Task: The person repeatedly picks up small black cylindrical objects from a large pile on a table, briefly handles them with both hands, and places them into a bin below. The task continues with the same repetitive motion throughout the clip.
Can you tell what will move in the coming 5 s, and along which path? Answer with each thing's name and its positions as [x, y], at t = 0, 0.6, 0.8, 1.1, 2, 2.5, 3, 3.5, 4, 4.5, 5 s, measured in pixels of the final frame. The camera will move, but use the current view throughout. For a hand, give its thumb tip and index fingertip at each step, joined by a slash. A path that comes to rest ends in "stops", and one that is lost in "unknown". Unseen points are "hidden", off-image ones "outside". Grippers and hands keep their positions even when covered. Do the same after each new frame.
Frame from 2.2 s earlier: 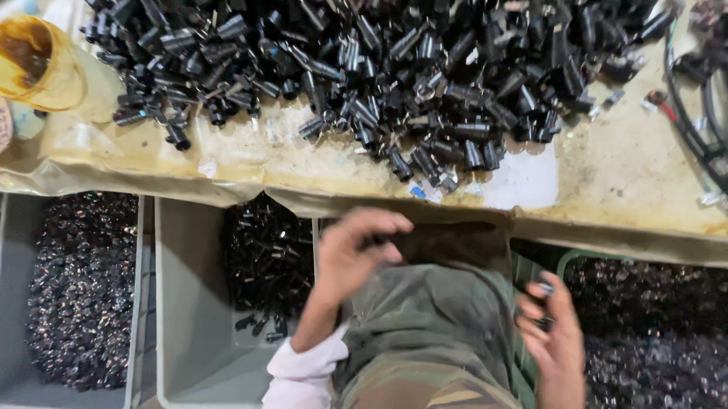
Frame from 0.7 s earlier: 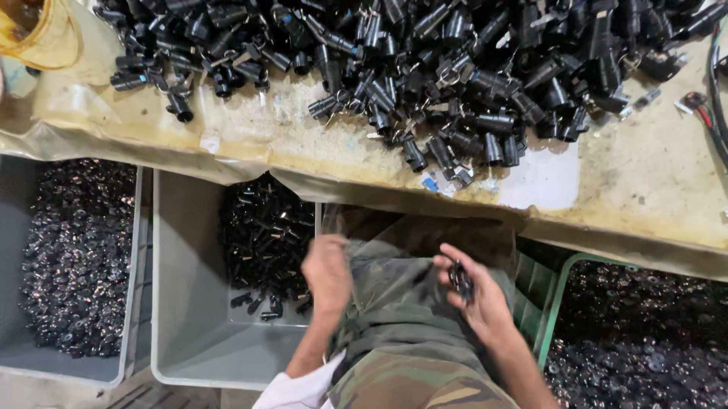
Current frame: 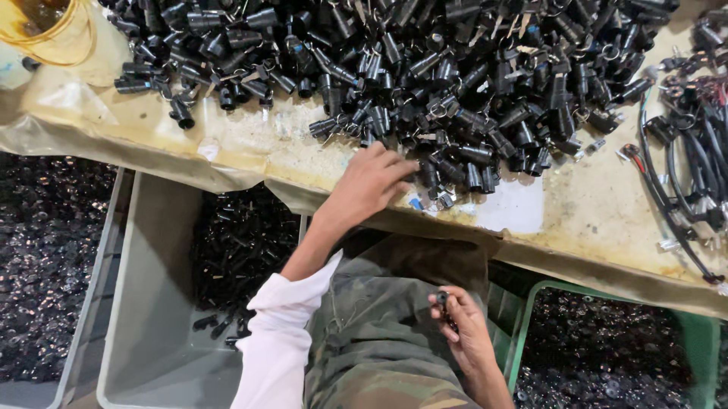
black lock cylinder: [406, 170] [415, 294] [416, 299] [402, 304] hidden hidden hidden hidden hidden hidden hidden
black lock cylinder: [373, 148] [373, 148] [373, 148] [373, 148] [360, 152] [371, 243] [403, 274] [415, 280] [316, 254] hidden hidden
black lock cylinder: [323, 126] [323, 126] [323, 126] [323, 126] [323, 126] [323, 126] [323, 126] [323, 126] [323, 126] [319, 128] [360, 195]
handful of small black switch parts: [446, 309] [448, 300] [448, 309] [444, 308] [448, 335] [438, 320] [446, 281] [448, 291] [425, 299] [424, 309] [418, 330]
left hand: [403, 188]/[414, 166] [420, 312]/[428, 268] [416, 317]/[423, 271] [412, 306]/[406, 288] [370, 159]/[352, 138] [381, 253]/[370, 226] [411, 291]/[418, 260] [414, 297]/[422, 250] [335, 256]/[324, 244] [329, 145]/[320, 115] [370, 208]/[354, 188]
right hand: [452, 302]/[442, 291] [432, 309]/[434, 301] [433, 305]/[433, 296] [430, 296]/[423, 289] [438, 315]/[427, 307] [436, 318]/[426, 311] [442, 284]/[440, 272] [435, 284]/[434, 276] [430, 299]/[418, 290] [426, 309]/[413, 302] [413, 329]/[414, 323]

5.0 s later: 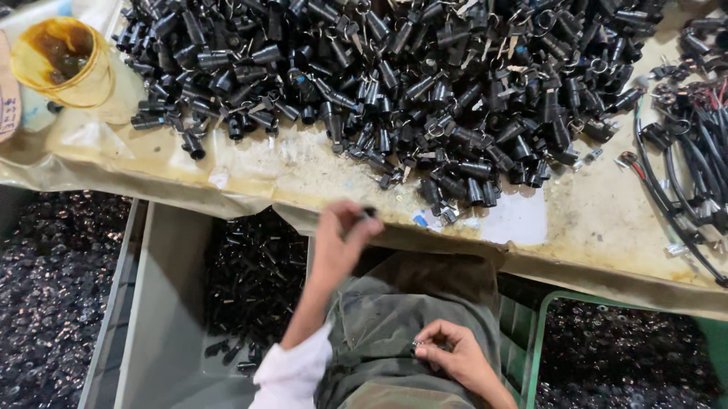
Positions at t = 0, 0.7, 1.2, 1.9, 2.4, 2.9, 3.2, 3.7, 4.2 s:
black lock cylinder: [364, 215] [425, 314] [408, 323] hidden hidden hidden hidden hidden hidden
black lock cylinder: [379, 164] [379, 164] [379, 164] [379, 164] [365, 195] [424, 303] [425, 306] hidden hidden
handful of small black switch parts: [430, 345] [461, 317] [451, 327] [433, 307] [435, 320] [447, 304] [444, 308] hidden hidden
left hand: [375, 226]/[358, 207] [427, 328]/[434, 281] [425, 327]/[422, 307] [362, 180]/[363, 155] [371, 209]/[359, 188] [429, 319]/[436, 278] [426, 324]/[431, 281] [380, 301]/[377, 293] [312, 197]/[299, 183]
right hand: [425, 345]/[426, 338] [443, 317]/[441, 310] [434, 315]/[428, 311] [433, 317]/[427, 301] [439, 319]/[431, 307] [444, 308]/[447, 301] [445, 312]/[443, 302] [479, 310]/[476, 297] [534, 313]/[542, 309]

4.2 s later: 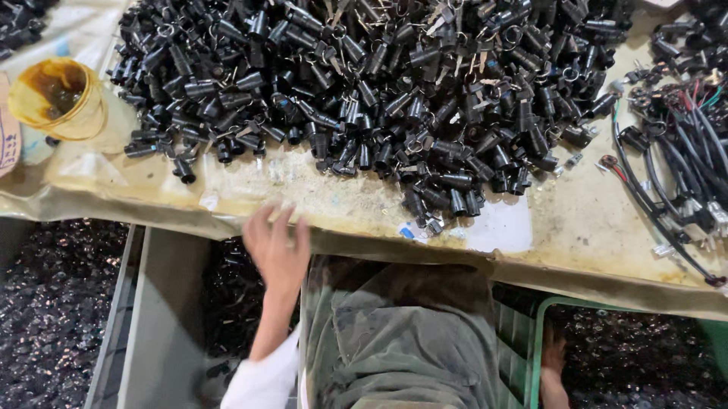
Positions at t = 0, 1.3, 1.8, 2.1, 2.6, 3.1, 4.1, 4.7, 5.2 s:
black lock cylinder: hidden hidden [319, 196] [306, 194] [409, 277] [452, 333] [404, 348] hidden hidden
black lock cylinder: hidden hidden hidden hidden hidden hidden hidden [367, 177] [360, 196]
handful of small black switch parts: hidden hidden [584, 360] [586, 353] [476, 348] [487, 360] [440, 352] [458, 343] [443, 340]
left hand: [304, 213]/[291, 201] [377, 164]/[367, 136] [329, 204]/[314, 187] [317, 190]/[300, 177] [420, 290]/[423, 263] [463, 352]/[476, 327] [411, 354]/[419, 324] [310, 284]/[311, 267] [371, 200]/[353, 182]
right hand: [535, 319]/[544, 315] [540, 316]/[548, 317] [615, 328]/[605, 325] [618, 336]/[609, 327] [504, 338]/[487, 322] [494, 339]/[477, 327] [420, 342]/[421, 336] [456, 312]/[433, 310] [441, 343]/[437, 330]

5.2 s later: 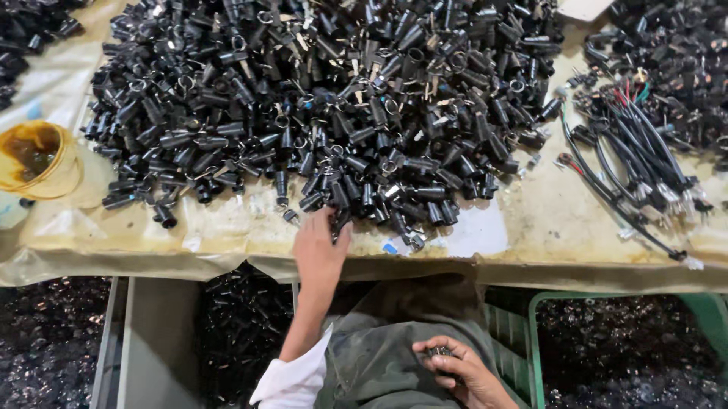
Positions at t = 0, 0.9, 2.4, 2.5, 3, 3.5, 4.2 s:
black lock cylinder: [338, 222] [375, 313] [409, 334] [412, 340] [386, 338] hidden hidden
black lock cylinder: hidden [343, 215] [343, 215] [343, 215] [343, 215] [343, 215] [327, 246]
handful of small black switch parts: [439, 354] [723, 146] [447, 332] [449, 335] [437, 329] [438, 359] [441, 349]
left hand: [349, 224]/[329, 209] [377, 331]/[373, 303] [420, 352]/[417, 304] [418, 353]/[414, 306] [394, 339]/[386, 323] [310, 279]/[296, 272] [343, 255]/[321, 240]
right hand: [437, 357]/[431, 346] [662, 150]/[656, 154] [431, 334]/[432, 330] [428, 338]/[426, 332] [424, 328]/[418, 326] [431, 338]/[410, 334] [423, 352]/[419, 344]

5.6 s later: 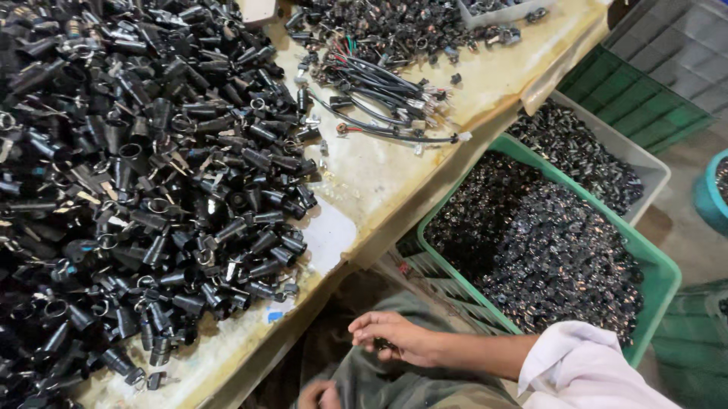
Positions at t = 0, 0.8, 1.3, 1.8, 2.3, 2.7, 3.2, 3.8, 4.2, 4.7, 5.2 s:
black lock cylinder: [160, 350] [160, 350] [160, 350] [151, 386] [256, 390] [336, 370] [343, 383] hidden hidden hidden hidden
black lock cylinder: hidden hidden hidden hidden [188, 332] [188, 332] [188, 332] [188, 332] [167, 329] [283, 363] [348, 361]
handful of small black switch parts: [380, 342] [373, 359] [364, 378] [376, 365] [393, 354] [366, 330] [376, 336] [382, 351] [376, 333] [377, 349] [378, 321]
right hand: [371, 339]/[365, 336] [366, 359]/[347, 357] [360, 391]/[353, 391] [367, 355]/[361, 369] [372, 369]/[377, 366] [359, 351]/[361, 342] [364, 358]/[359, 356] [360, 346]/[358, 361] [357, 335]/[346, 342] [357, 357]/[355, 348] [367, 348]/[362, 344]

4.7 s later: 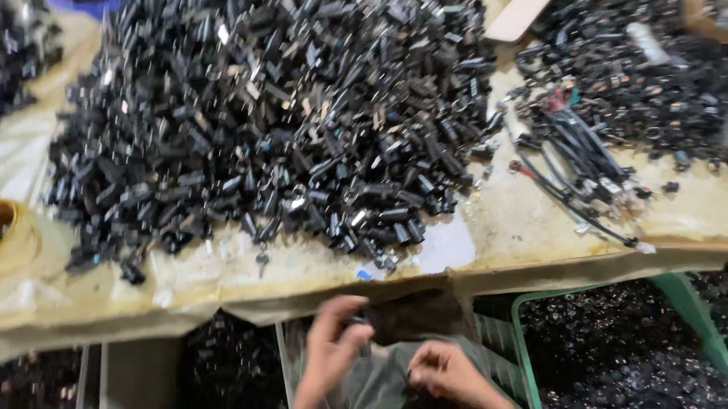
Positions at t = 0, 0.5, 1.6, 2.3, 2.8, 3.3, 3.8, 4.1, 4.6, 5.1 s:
black lock cylinder: [356, 322] [400, 363] hidden hidden hidden hidden hidden hidden hidden hidden
black lock cylinder: hidden hidden hidden [279, 264] [263, 222] [390, 340] [409, 365] [406, 384] hidden hidden
handful of small black switch parts: [425, 375] [443, 353] [415, 366] [431, 359] [422, 360] [444, 382] [435, 356] [438, 372] hidden hidden
left hand: [367, 330]/[358, 302] [407, 380]/[395, 332] [297, 222]/[280, 226] [292, 259]/[275, 256] [284, 216]/[262, 211] [401, 353]/[395, 321] [412, 381]/[403, 332] [416, 393]/[409, 348] [285, 356]/[262, 342] [399, 200]/[388, 172]
right hand: [405, 367]/[406, 358] [418, 367]/[415, 360] [424, 357]/[404, 354] [437, 365]/[428, 350] [437, 361]/[425, 360] [428, 369]/[434, 369] [418, 364]/[415, 360] [424, 375]/[418, 374] [524, 342]/[538, 326] [511, 347]/[520, 318]

